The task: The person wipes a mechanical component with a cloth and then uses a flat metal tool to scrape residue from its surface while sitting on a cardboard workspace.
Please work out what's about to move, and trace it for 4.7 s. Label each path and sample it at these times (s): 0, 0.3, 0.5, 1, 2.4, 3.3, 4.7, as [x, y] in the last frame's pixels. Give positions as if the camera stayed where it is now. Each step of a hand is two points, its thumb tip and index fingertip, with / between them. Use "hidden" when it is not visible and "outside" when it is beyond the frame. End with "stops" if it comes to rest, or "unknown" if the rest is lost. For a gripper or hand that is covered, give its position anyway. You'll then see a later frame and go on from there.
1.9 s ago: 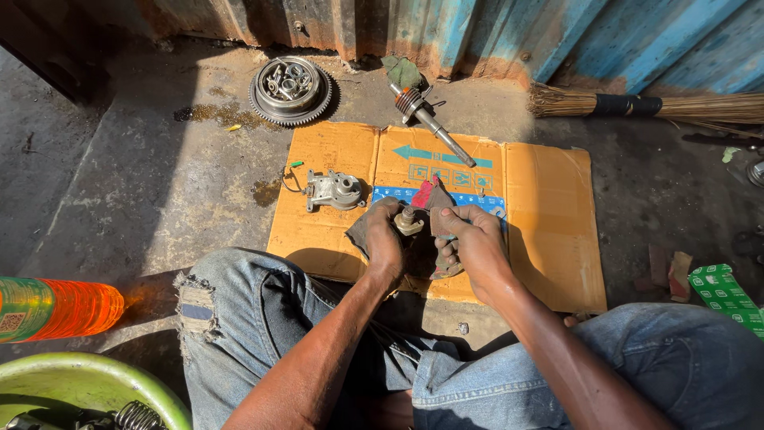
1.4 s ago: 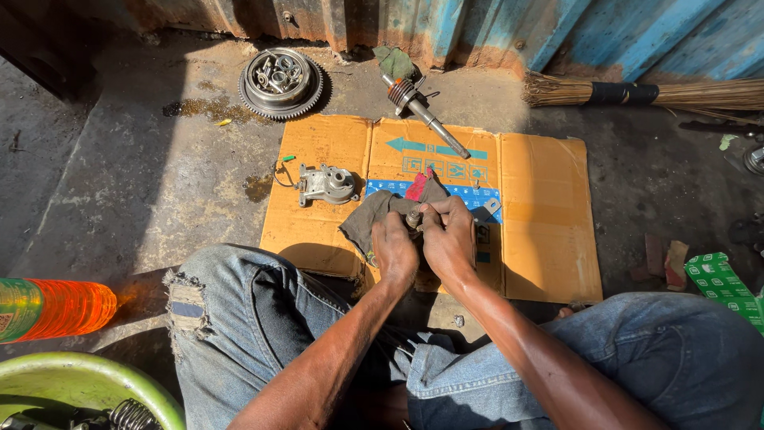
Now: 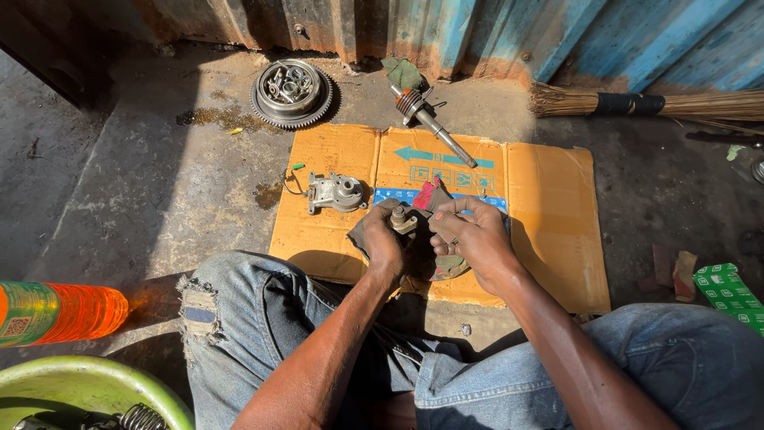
small metal engine part with flange: [402, 220] [408, 223] [414, 224] [415, 226] [427, 227] stops
small gray strip of abrasive cloth: [443, 223] [431, 219] [416, 212] [412, 214] [432, 218] stops
left hand: [384, 209]/[401, 208] [392, 212]/[399, 211] [395, 216]/[419, 217] [399, 219]/[416, 239] [409, 219]/[414, 234] [403, 214]/[417, 231] [411, 212]/[422, 242]
right hand: [439, 217]/[439, 217] [428, 222]/[431, 216] [428, 214]/[417, 205] [424, 227]/[418, 216] [436, 224]/[421, 220] [435, 222]/[423, 226] [437, 219]/[426, 209]

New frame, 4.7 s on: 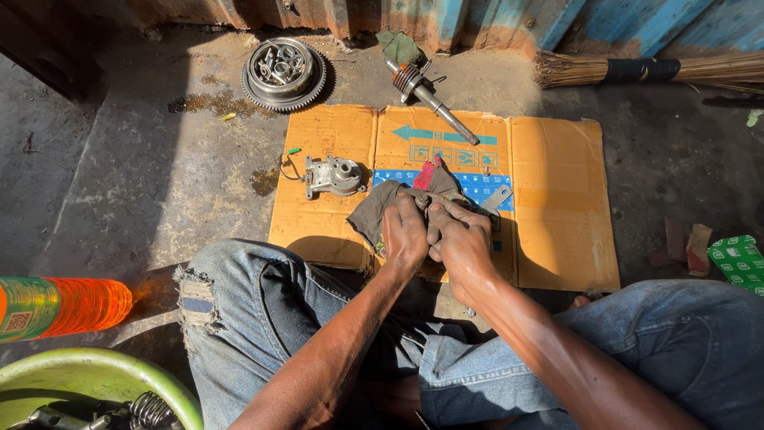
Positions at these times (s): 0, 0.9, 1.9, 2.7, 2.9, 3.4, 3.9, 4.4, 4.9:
small metal engine part with flange: [425, 208] [421, 204] [431, 210] [416, 203] [412, 209] [424, 229] [414, 228] [410, 228] [406, 222]
left hand: [407, 195]/[420, 225] [399, 193]/[407, 209] [414, 192]/[417, 207] [399, 185]/[421, 194] [380, 179]/[407, 193] [414, 200]/[421, 215] [407, 191]/[428, 190] [405, 212]/[420, 221] [384, 203]/[402, 210]
right hand: [433, 201]/[422, 191] [430, 199]/[420, 204] [436, 206]/[420, 195] [423, 201]/[408, 202] [421, 203]/[409, 199] [418, 204]/[411, 196] [420, 212]/[414, 202] [416, 210]/[405, 205] [418, 212]/[407, 213]

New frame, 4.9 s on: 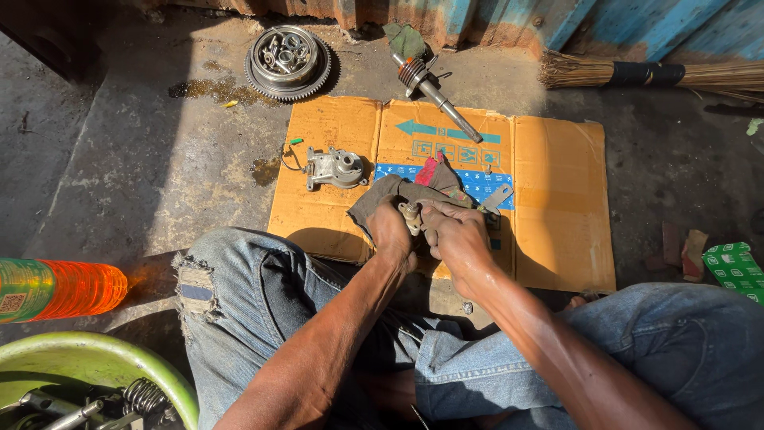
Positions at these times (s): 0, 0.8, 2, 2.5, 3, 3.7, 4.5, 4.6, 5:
small metal engine part with flange: [411, 217] [415, 214] [412, 213] [416, 225] [418, 199] [432, 212] stops
small gray strip of abrasive cloth: [421, 197] [416, 194] [435, 186] [419, 211] [429, 195] [436, 201] [442, 200] stops
left hand: [390, 197]/[408, 205] [385, 191]/[407, 210] [415, 194]/[423, 220] [428, 190]/[425, 233] [400, 165]/[401, 194] [421, 180]/[409, 216] [429, 179]/[410, 210] [427, 181]/[410, 209] [429, 184]/[410, 216]
right hand: [426, 208]/[414, 208] [429, 206]/[420, 206] [440, 188]/[433, 183] [423, 219]/[414, 205] [427, 203]/[426, 192] [440, 204]/[433, 214] [444, 206]/[433, 198] [446, 202]/[439, 208] [449, 203]/[440, 208]

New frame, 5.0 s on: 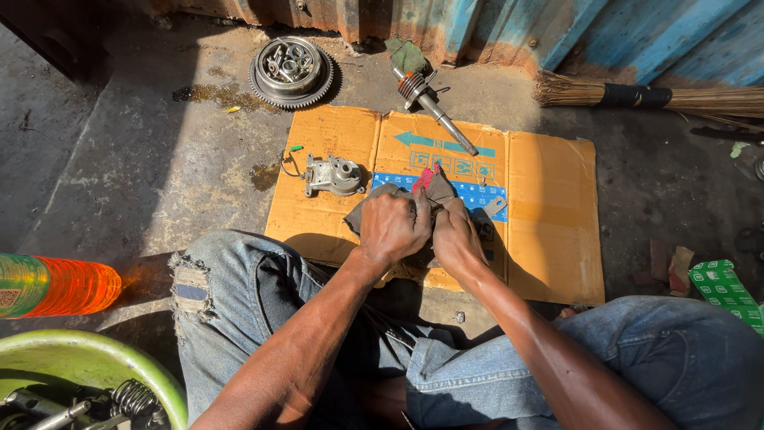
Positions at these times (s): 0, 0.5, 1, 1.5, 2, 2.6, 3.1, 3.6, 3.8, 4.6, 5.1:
small metal engine part with flange: [431, 220] [421, 226] [419, 230] [418, 228] [428, 232] [423, 232] [423, 230] [428, 230] [424, 235] [416, 225] [417, 222]
small gray strip of abrasive cloth: [437, 208] [458, 195] [426, 219] [423, 233] [443, 213] [426, 235] [430, 227] [433, 219] [428, 250] [420, 231] [424, 226]
left hand: [425, 193]/[405, 224] [416, 186]/[401, 216] [416, 189]/[402, 223] [420, 188]/[402, 215] [424, 191]/[404, 221] [422, 191]/[404, 220] [418, 189]/[402, 221] [416, 193]/[400, 223] [411, 184]/[400, 213] [409, 186]/[400, 216] [406, 188]/[395, 219]
right hand: [443, 213]/[435, 217] [459, 192]/[459, 177] [431, 228]/[423, 219] [455, 237]/[421, 235] [474, 210]/[446, 205] [455, 229]/[433, 231] [453, 225]/[431, 227] [456, 222]/[432, 223] [453, 247]/[427, 246] [423, 244]/[419, 226] [424, 232]/[420, 221]

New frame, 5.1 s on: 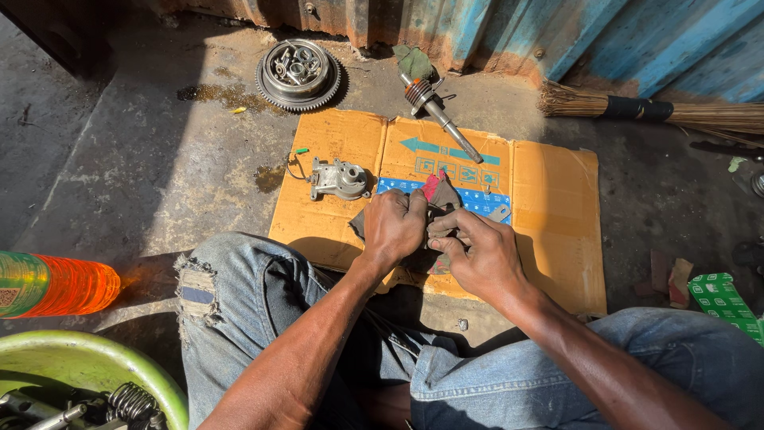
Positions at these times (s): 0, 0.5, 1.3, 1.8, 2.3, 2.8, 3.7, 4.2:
small metal engine part with flange: [429, 227] [424, 233] [417, 251] [434, 234] [434, 236] [430, 233] stops
left hand: [418, 193]/[406, 224] [417, 199]/[407, 220] [422, 232]/[423, 251] [426, 196]/[408, 225] [431, 194]/[415, 220] [428, 193]/[411, 223] [416, 189]/[406, 215] [411, 189]/[400, 213]
right hand: [438, 238]/[434, 227] [451, 233]/[438, 222] [430, 254]/[439, 248] [440, 239]/[449, 232] [449, 234]/[451, 234] [435, 245]/[442, 237] [436, 227]/[444, 228] [437, 226]/[434, 235]

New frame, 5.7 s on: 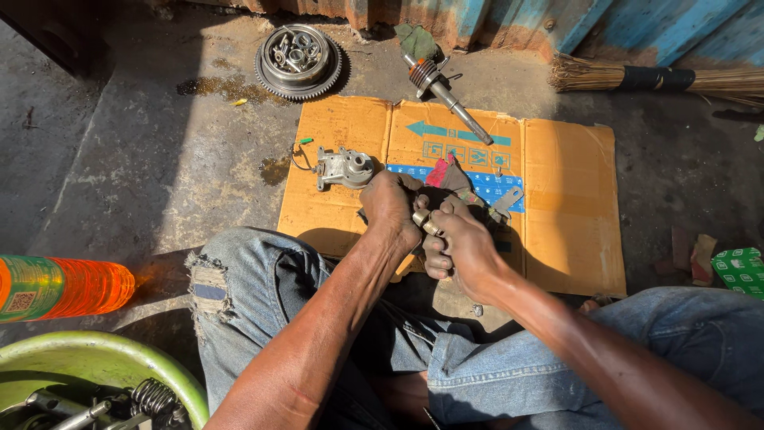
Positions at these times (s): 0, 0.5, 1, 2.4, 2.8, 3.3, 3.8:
small gray strip of abrasive cloth: [436, 215] [437, 216] [434, 217] [432, 219] [424, 229] [443, 215] [420, 223]
left hand: [411, 178]/[405, 181] [416, 174]/[402, 177] [416, 175]/[394, 182] [431, 185]/[426, 187] [421, 189]/[420, 188] [421, 186]/[406, 186] [403, 174]/[403, 176]
right hand: [432, 221]/[441, 221] [444, 218]/[451, 222] [442, 221]/[447, 224] [445, 217]/[432, 209] [455, 215]/[431, 213] [459, 203]/[446, 201] [433, 230]/[418, 222]

